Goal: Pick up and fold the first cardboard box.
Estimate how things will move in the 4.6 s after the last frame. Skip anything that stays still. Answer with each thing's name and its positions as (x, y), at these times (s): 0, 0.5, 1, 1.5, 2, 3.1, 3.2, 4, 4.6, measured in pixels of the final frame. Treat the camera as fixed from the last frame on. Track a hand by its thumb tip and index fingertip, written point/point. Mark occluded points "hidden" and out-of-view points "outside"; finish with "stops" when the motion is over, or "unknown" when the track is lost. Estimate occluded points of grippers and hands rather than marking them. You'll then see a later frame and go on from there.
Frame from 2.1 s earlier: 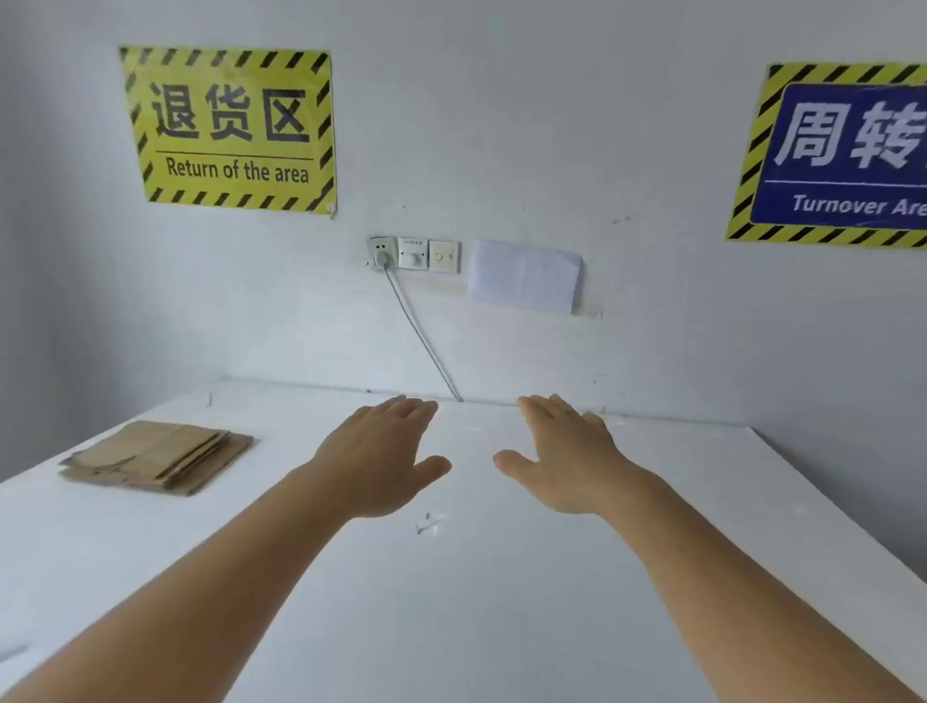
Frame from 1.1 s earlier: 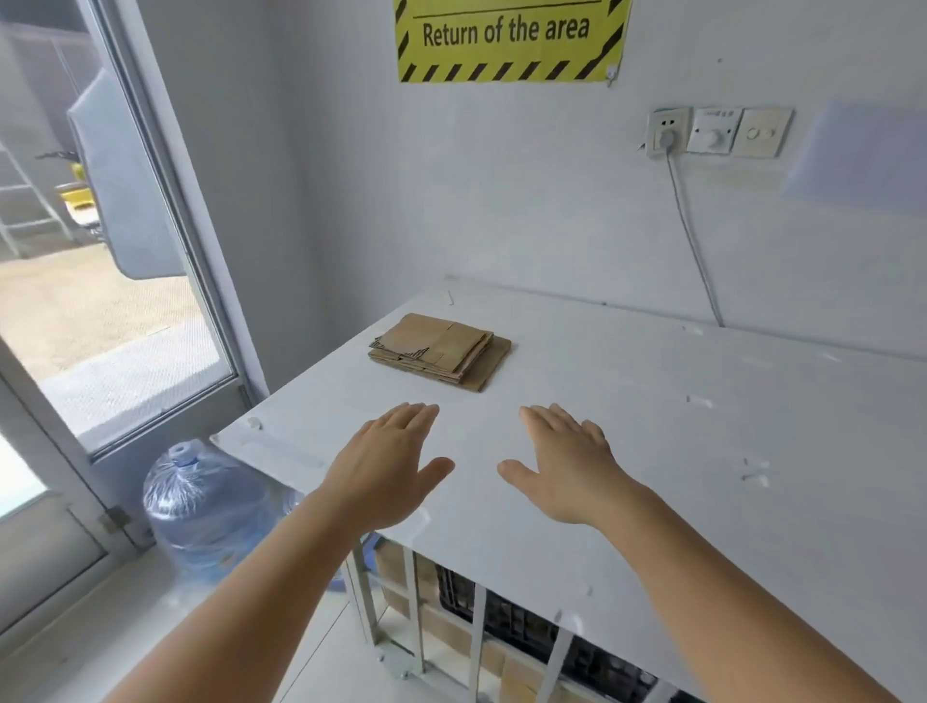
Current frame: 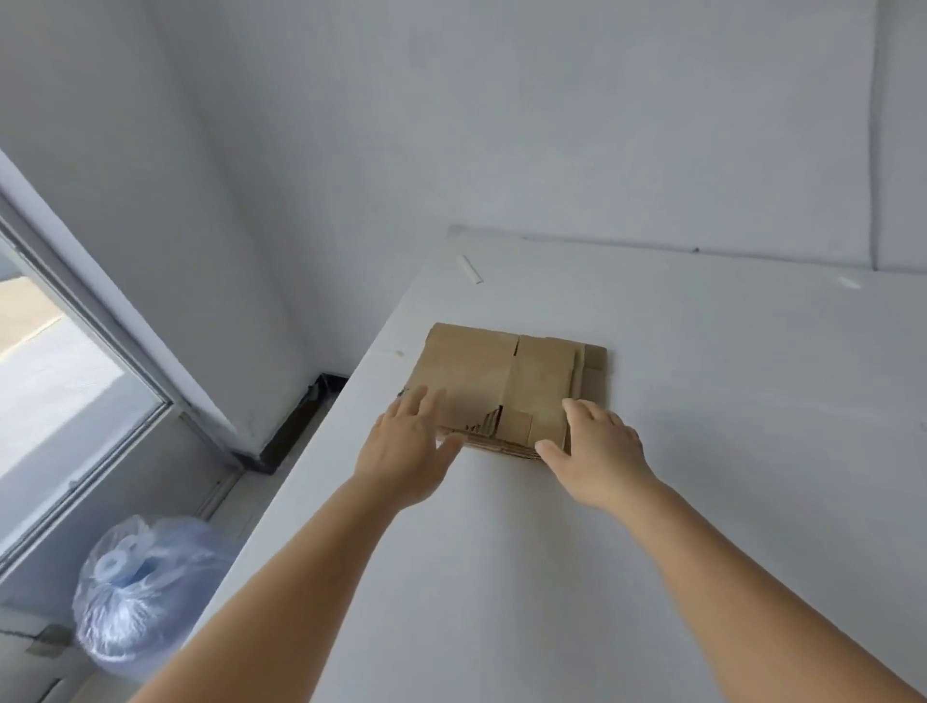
small brown cardboard box: (492, 380) (489, 386) (508, 365) (775, 525) outside outside outside outside outside
left hand: (460, 426)/(440, 377) (445, 418)/(430, 373) (460, 417)/(438, 353) (696, 588)/(669, 476) outside outside outside outside outside
right hand: (539, 434)/(565, 397) (523, 429)/(563, 393) (556, 426)/(600, 378) (890, 662)/outside unknown

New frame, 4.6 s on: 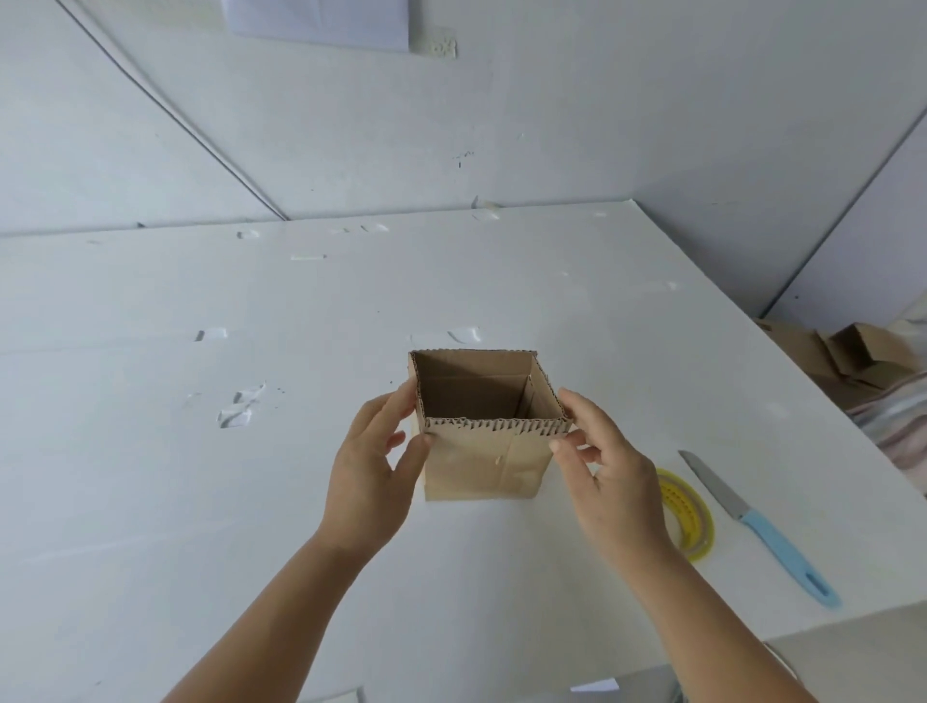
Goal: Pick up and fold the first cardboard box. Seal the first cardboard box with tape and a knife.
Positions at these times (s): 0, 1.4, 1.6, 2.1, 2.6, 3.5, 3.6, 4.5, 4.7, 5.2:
small brown cardboard box: (485, 428) (483, 430) (480, 432) (502, 446) (507, 451) (506, 449) (508, 450) (496, 461) stops
yellow tape roll: (678, 515) (678, 515) (678, 515) (678, 515) (678, 515) (639, 388) (609, 372) (533, 368) (533, 371) (525, 376)
left hand: (417, 433)/(422, 375) (454, 428)/(454, 383) (456, 436)/(456, 379) (487, 470)/(510, 403) (480, 463)/(517, 401) (505, 450)/(513, 405) (501, 450)/(511, 403) (491, 378)/(496, 380) (486, 378)/(492, 388) (470, 383)/(463, 406)
right hand: (556, 439)/(556, 393) (521, 415)/(509, 385) (503, 442)/(509, 379) (540, 460)/(536, 400) (576, 499)/(598, 427) (641, 431)/(631, 407) (608, 418)/(604, 391) (522, 420)/(525, 397) (522, 427)/(526, 403) (530, 419)/(581, 361)

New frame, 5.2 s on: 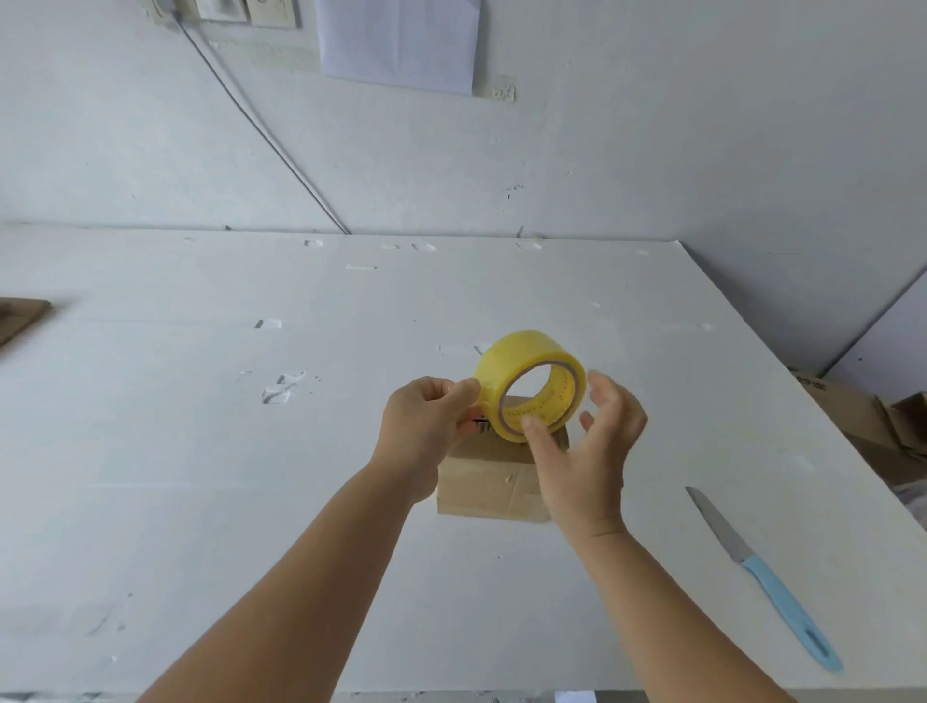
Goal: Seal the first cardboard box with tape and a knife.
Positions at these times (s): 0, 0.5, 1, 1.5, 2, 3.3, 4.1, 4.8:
yellow tape roll: (530, 386) (519, 385) (512, 385) (507, 385) (503, 386) (590, 402) (623, 428) (601, 445)
left hand: (473, 381)/(464, 400) (437, 382)/(429, 393) (418, 403)/(407, 415) (424, 407)/(425, 415) (437, 423)/(410, 428) (497, 458)/(469, 366) (494, 458)/(470, 368) (553, 465)/(536, 378)
right hand: (526, 422)/(579, 375) (545, 396)/(552, 352) (536, 388)/(540, 367) (532, 387)/(542, 352) (523, 391)/(543, 343) (593, 377)/(588, 352) (606, 397)/(606, 381) (587, 414)/(582, 397)

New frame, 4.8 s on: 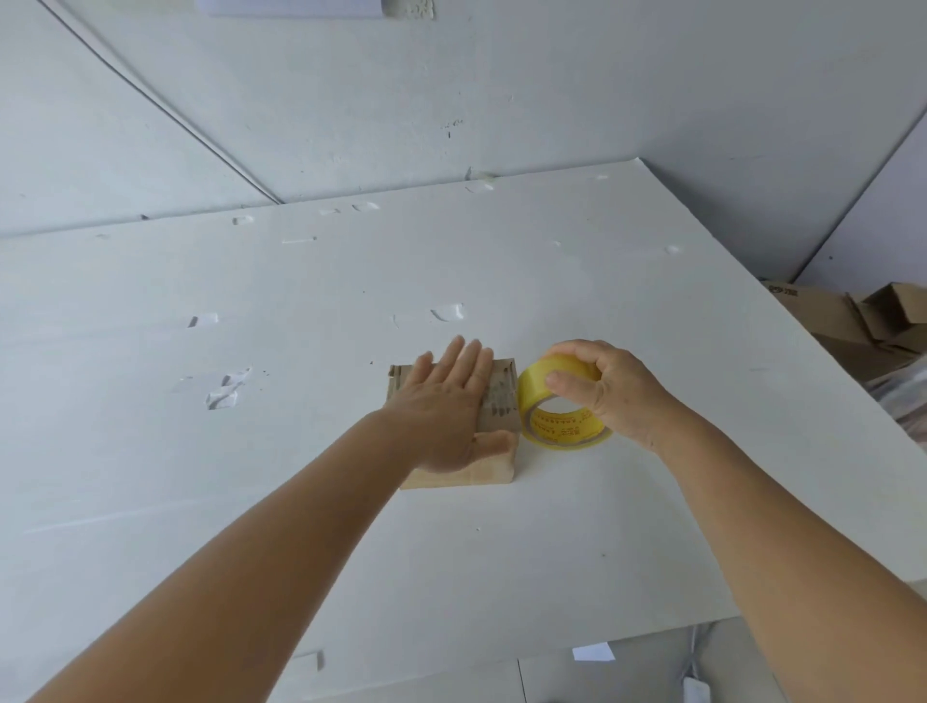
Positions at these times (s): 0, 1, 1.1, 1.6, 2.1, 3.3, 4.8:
small brown cardboard box: (458, 426) (457, 469) (467, 478) (467, 478) (467, 478) (467, 478) (481, 478)
yellow tape roll: (565, 401) (570, 413) (568, 413) (565, 396) (581, 377) (587, 365) (569, 309)
knife with blue handle: (731, 493) (731, 493) (731, 493) (731, 493) (731, 493) (643, 449) hidden
left hand: (516, 431)/(489, 340) (533, 379)/(498, 382) (531, 390)/(521, 386) (551, 400)/(562, 392) (549, 390)/(559, 384) (550, 385)/(564, 372) (559, 350)/(557, 333)
right hand: (543, 374)/(538, 355) (551, 375)/(536, 383) (551, 374)/(533, 383) (562, 355)/(560, 365) (598, 433)/(631, 361) (610, 424)/(622, 445) (533, 406)/(530, 420)

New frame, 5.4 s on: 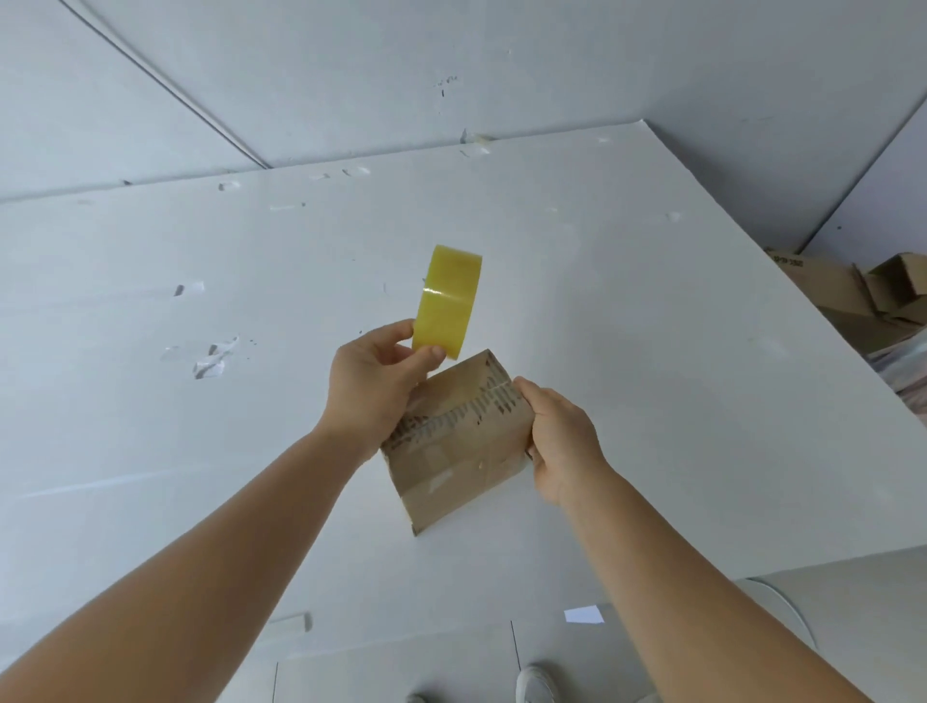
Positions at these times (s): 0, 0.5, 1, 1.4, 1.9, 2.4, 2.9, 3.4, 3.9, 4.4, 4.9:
small brown cardboard box: (458, 439) (447, 441) (447, 439) (440, 437) (440, 437) (440, 437) (440, 437) (440, 437) (440, 437) (440, 437) (426, 439)
yellow tape roll: (448, 302) (449, 296) (370, 310) (412, 277) (465, 295) (475, 311) (539, 348) (533, 366) (528, 383) (524, 390) (525, 392)
left hand: (442, 346)/(439, 325) (441, 344)/(441, 323) (385, 349)/(387, 338) (384, 326)/(399, 301) (418, 331)/(412, 341) (415, 339)/(414, 352) (370, 340)/(368, 354) (369, 349)/(373, 359) (381, 362)/(385, 372) (378, 365)/(385, 375) (446, 391)/(441, 371)
right hand: (512, 381)/(507, 400) (462, 376)/(470, 388) (445, 343)/(431, 352) (432, 245)/(424, 253) (496, 260)/(482, 250) (523, 243)/(501, 269) (518, 291)/(523, 303) (512, 315)/(521, 330) (512, 332)/(520, 349) (513, 339)/(518, 356) (512, 339)/(519, 358)

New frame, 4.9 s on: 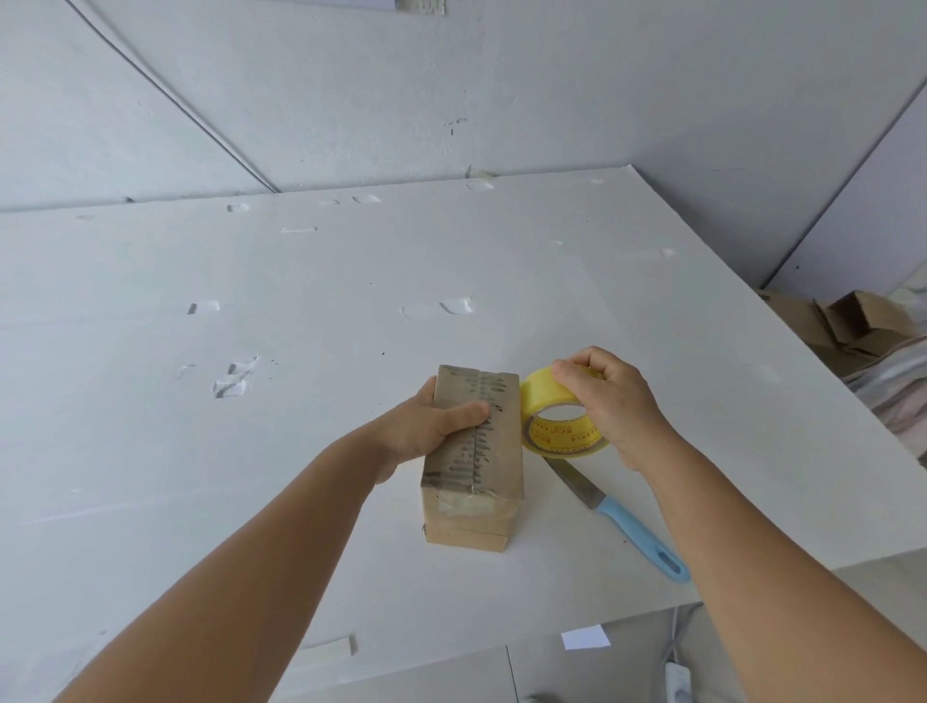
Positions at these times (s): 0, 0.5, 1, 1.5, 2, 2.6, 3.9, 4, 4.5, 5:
small brown cardboard box: (474, 455) (478, 470) (484, 473) (497, 465) (497, 465) (497, 465) (497, 465) (497, 465) (506, 473) (498, 467)
yellow tape roll: (565, 410) (546, 397) (537, 410) (548, 392) (554, 384) (560, 367) (556, 333) (559, 335) (562, 350) (501, 275)
knife with blue handle: (611, 510) (611, 510) (611, 510) (611, 510) (611, 510) (603, 494) (572, 445) (570, 454) hidden hidden
left hand: (494, 409)/(478, 390) (524, 400)/(505, 352) (503, 397)/(476, 359) (530, 386)/(536, 360) (530, 394)/(539, 391) (528, 388)/(537, 379) (531, 358)/(530, 346) (534, 365)/(533, 349) (541, 375)/(539, 359) (491, 314)/(486, 299)
right hand: (552, 361)/(558, 378) (558, 350)/(547, 363) (514, 383)/(516, 379) (526, 367)/(536, 346) (551, 349)/(560, 320) (591, 482)/(596, 476) (567, 430)/(567, 443) (566, 444)/(564, 451) (505, 393)/(502, 408) (499, 403)/(506, 418)

